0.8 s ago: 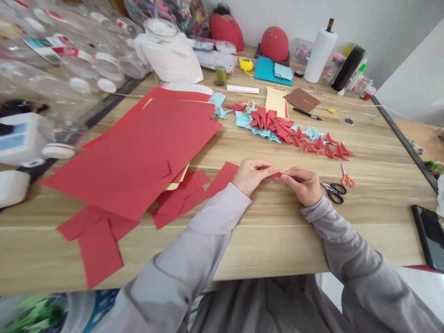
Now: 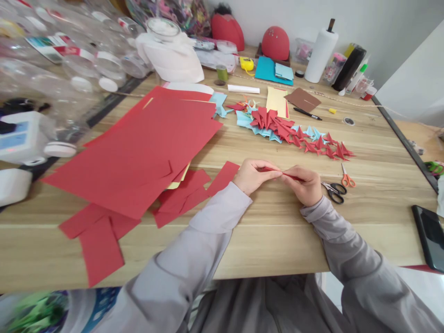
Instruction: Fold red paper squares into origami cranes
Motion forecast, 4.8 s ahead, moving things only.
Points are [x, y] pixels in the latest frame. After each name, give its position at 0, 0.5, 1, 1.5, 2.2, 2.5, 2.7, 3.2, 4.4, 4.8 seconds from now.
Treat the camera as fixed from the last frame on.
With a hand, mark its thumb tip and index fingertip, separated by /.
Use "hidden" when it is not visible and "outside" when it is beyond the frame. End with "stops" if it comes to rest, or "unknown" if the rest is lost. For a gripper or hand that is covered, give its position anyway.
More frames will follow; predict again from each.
small folded red paper: [277, 172] [276, 171] [276, 173] [276, 173] [281, 172] [281, 174] [280, 174] [277, 173] [274, 181] [273, 184]
left hand: [283, 174]/[281, 173] [284, 173]/[282, 173] [280, 164]/[283, 172] [287, 181]/[285, 173] [283, 173]/[283, 172] [284, 177]/[282, 177] [283, 176]/[281, 178] [282, 175]/[281, 176] [286, 171]/[284, 176] [286, 174]/[284, 181]
right hand: [282, 177]/[279, 177] [282, 177]/[280, 177] [283, 176]/[281, 177] [282, 178]/[280, 179] [283, 179]/[281, 173] [283, 178]/[279, 178] [283, 180]/[279, 180] [283, 177]/[280, 177] [286, 176]/[287, 169] [283, 179]/[285, 173]

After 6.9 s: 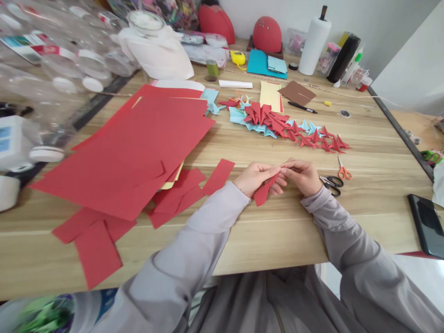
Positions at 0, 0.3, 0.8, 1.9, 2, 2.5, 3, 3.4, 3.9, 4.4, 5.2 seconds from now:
small folded red paper: [265, 189] [264, 187] [265, 187] [263, 188] [264, 188] [263, 189] [263, 190] [263, 190] [261, 192] [261, 192] [277, 165]
left hand: [284, 167]/[284, 175] [283, 167]/[283, 175] [284, 169]/[283, 176] [283, 167]/[282, 176] [284, 167]/[282, 177] [285, 170]/[282, 178] [286, 169]/[282, 178] [285, 170]/[282, 177] [283, 169]/[280, 178] [282, 170]/[281, 178] [274, 166]/[278, 167]

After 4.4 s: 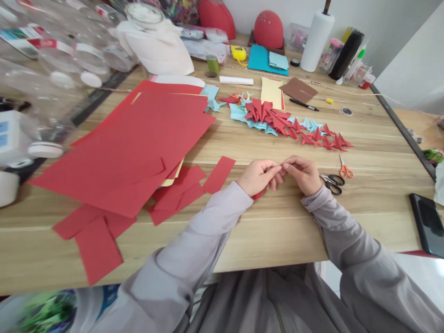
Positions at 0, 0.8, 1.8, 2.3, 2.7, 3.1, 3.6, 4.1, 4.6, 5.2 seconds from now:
small folded red paper: [262, 190] [278, 163] [280, 165] stops
left hand: [283, 168]/[282, 176] [275, 164]/[279, 165] [270, 166]/[273, 168] [275, 167]/[276, 169] [276, 167]/[275, 168] [278, 167]/[277, 167] [279, 165]/[281, 167] [279, 165]/[281, 168] [276, 166]/[279, 170] [276, 167]/[278, 171]

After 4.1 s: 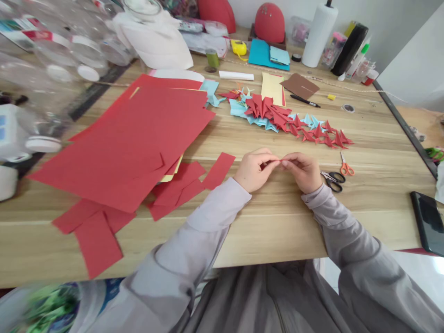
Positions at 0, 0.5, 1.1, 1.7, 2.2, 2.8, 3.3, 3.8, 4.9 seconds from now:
right hand: [282, 163]/[282, 163] [280, 165]/[279, 164] [281, 163]/[280, 166] [281, 163]/[279, 166] [284, 160]/[282, 164] [282, 162]/[283, 165] [284, 160]/[283, 158] [289, 156]/[285, 163] [282, 162]/[284, 158]

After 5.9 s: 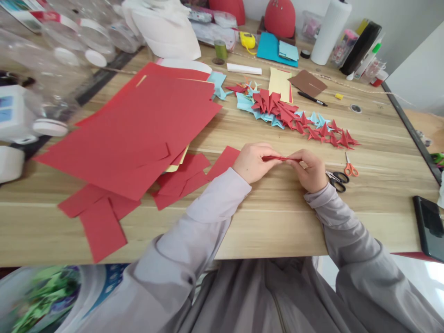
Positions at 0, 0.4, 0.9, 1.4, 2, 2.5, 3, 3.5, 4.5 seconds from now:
small folded red paper: [282, 158] [282, 164] [282, 161] [282, 161] [285, 163] [274, 172] [275, 172] [276, 172] [284, 160]
left hand: [282, 161]/[285, 158] [281, 164]/[281, 168] [283, 163]/[285, 162] [283, 161]/[285, 163] [283, 164]/[286, 165] [291, 164]/[288, 161] [290, 160]/[286, 167] [288, 158]/[288, 167] [287, 154]/[286, 153]
right hand: [287, 160]/[285, 161] [285, 164]/[283, 168] [287, 162]/[283, 165] [286, 163]/[283, 163] [285, 164]/[282, 165] [292, 154]/[290, 163] [292, 155]/[288, 164] [293, 153]/[296, 166] [294, 153]/[301, 147]

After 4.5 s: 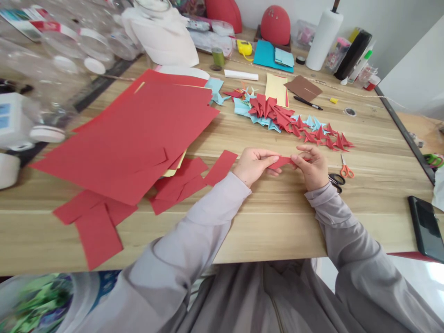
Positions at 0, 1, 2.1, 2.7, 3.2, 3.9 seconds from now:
left hand: [283, 157]/[282, 156] [284, 167]/[286, 161] [284, 163]/[283, 164] stops
right hand: [290, 156]/[297, 150] [288, 155]/[289, 152] [285, 164]/[287, 154] [283, 164]/[288, 158] stops

